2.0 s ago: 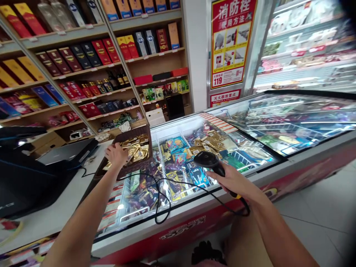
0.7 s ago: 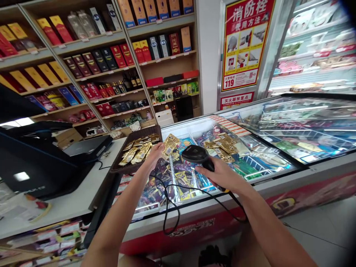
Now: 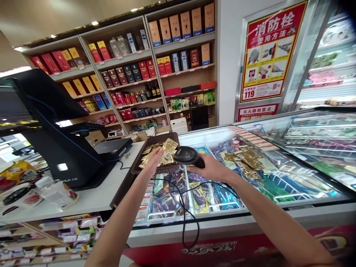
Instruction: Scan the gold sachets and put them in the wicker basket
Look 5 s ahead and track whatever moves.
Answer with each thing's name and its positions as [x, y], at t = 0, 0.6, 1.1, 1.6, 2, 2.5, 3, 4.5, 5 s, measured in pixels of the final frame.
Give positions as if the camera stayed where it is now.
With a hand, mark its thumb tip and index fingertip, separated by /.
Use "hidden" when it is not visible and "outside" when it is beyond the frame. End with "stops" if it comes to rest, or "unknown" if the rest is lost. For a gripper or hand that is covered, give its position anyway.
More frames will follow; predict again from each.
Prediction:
black corded barcode scanner: [191, 157] [193, 158] [223, 160] [284, 166] [297, 170] [262, 160] [218, 158] [271, 164] [283, 166]
gold sachet: [171, 152] [165, 151] [161, 152] hidden hidden hidden hidden hidden hidden
gold sachet: hidden hidden hidden hidden [242, 151] [218, 142] [193, 146] hidden hidden
right hand: [188, 168]/[186, 161] [191, 170]/[192, 165] [220, 171]/[219, 166] [275, 172]/[278, 176] [287, 176]/[291, 179] [254, 166]/[262, 174] [211, 165]/[219, 172] [261, 168]/[269, 176] [274, 171]/[278, 175]

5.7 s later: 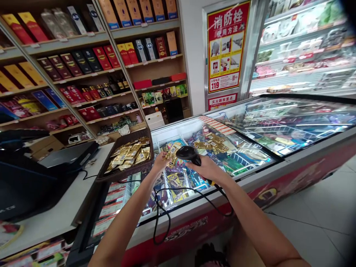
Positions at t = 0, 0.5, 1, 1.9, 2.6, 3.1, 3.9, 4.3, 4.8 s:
black corded barcode scanner: [190, 155] [177, 159] [183, 158] [249, 150] [201, 154] [180, 161] [187, 161] [218, 155] [251, 152]
gold sachet: [172, 153] [160, 156] hidden hidden hidden hidden hidden hidden hidden
gold sachet: hidden hidden hidden [207, 143] [176, 151] [162, 157] [138, 152] hidden hidden
left hand: [172, 159]/[169, 156] [159, 160]/[155, 159] unknown
right hand: [186, 164]/[191, 164] [173, 168]/[180, 169] [178, 166]/[184, 167] [242, 155]/[247, 160] [195, 161]/[199, 164] [176, 171]/[181, 170] [181, 169]/[187, 171] [213, 162]/[217, 165] [243, 157]/[246, 163]

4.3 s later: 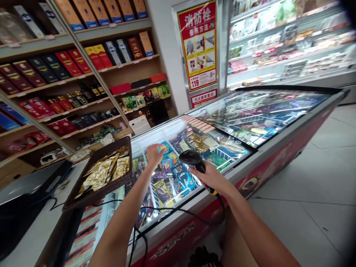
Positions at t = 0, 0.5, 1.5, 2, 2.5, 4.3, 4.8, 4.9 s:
black corded barcode scanner: [195, 160] [226, 153] [169, 173] [165, 176] [180, 170] [164, 171] [162, 155] [165, 146]
gold sachet: hidden hidden [150, 161] [144, 165] hidden hidden hidden hidden
gold sachet: hidden hidden hidden hidden hidden [147, 159] [98, 175] hidden
right hand: [189, 169]/[195, 171] [218, 159]/[223, 164] [164, 186]/[172, 188] [159, 189]/[169, 191] [175, 180]/[182, 182] [155, 180]/[166, 186] [154, 159]/[162, 164] [158, 146]/[166, 151]

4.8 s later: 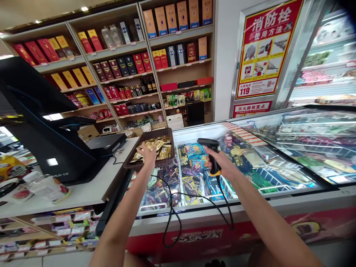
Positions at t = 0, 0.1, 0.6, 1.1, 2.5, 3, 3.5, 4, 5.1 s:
black corded barcode scanner: [211, 148] [217, 140] [208, 144] [193, 161] [170, 136] [143, 135] [130, 133] [139, 133] [159, 137]
gold sachet: hidden hidden hidden hidden hidden hidden [154, 146] [180, 137] [192, 134]
left hand: [157, 145]/[149, 141] [167, 158]/[162, 150] [146, 197]/[159, 189] [178, 166]/[184, 164] [155, 136]/[177, 137] [138, 131]/[148, 142] [133, 133]/[133, 141] [144, 135]/[141, 142] [162, 139]/[157, 148]
right hand: [204, 148]/[209, 156] [212, 138]/[215, 145] [205, 151]/[208, 146] [198, 165]/[197, 161] unknown

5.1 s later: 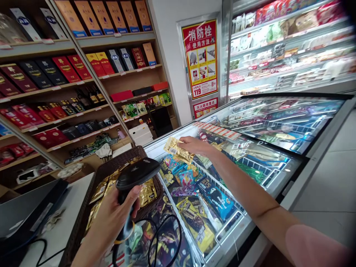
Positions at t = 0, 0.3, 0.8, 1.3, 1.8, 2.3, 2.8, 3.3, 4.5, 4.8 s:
black corded barcode scanner: [135, 179] [113, 182] [88, 192] [85, 193] [122, 179] [141, 175] [141, 175] [133, 177] [78, 197] [85, 193]
gold sachet: [179, 151] [205, 148] hidden hidden hidden hidden hidden hidden hidden hidden
gold sachet: hidden hidden hidden hidden [176, 151] [180, 151] [181, 151] [206, 131] hidden hidden
gold sachet: hidden hidden hidden hidden hidden hidden hidden hidden [141, 183] [133, 190]
left hand: [143, 184]/[136, 201] [125, 191]/[116, 200] [102, 195]/[92, 205] [93, 202]/[90, 207] [130, 184]/[126, 194] [146, 182]/[142, 196] [147, 183]/[142, 197] [142, 185]/[136, 196] [88, 202]/[90, 203] [94, 197]/[93, 204]
right hand: [177, 144]/[179, 149] [196, 146]/[197, 143] [164, 159]/[162, 158] unknown

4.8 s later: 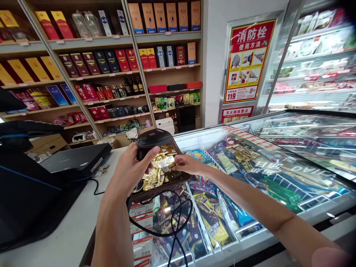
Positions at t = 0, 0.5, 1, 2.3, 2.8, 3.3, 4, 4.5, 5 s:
black corded barcode scanner: [151, 144] [175, 141] [188, 148] [179, 147] [171, 148] [131, 144] [149, 141] [179, 143] [186, 149]
gold sachet: [167, 162] [211, 144] [219, 144] [244, 130] hidden hidden hidden hidden hidden
gold sachet: hidden hidden hidden hidden hidden [155, 166] [165, 157] [216, 142] [219, 140]
left hand: [160, 148]/[152, 155] [182, 143]/[176, 154] [195, 153]/[185, 162] [187, 153]/[177, 170] [178, 153]/[168, 159] [139, 145]/[134, 153] [156, 143]/[152, 150] [185, 143]/[180, 150] [191, 153]/[186, 162]
right hand: [173, 168]/[176, 166] [211, 140]/[211, 142] [218, 139]/[218, 141] [251, 134]/[252, 134] [248, 143]/[250, 142] [151, 172]/[159, 162] [165, 166]/[167, 160] [216, 138]/[216, 137] [218, 135]/[217, 136]

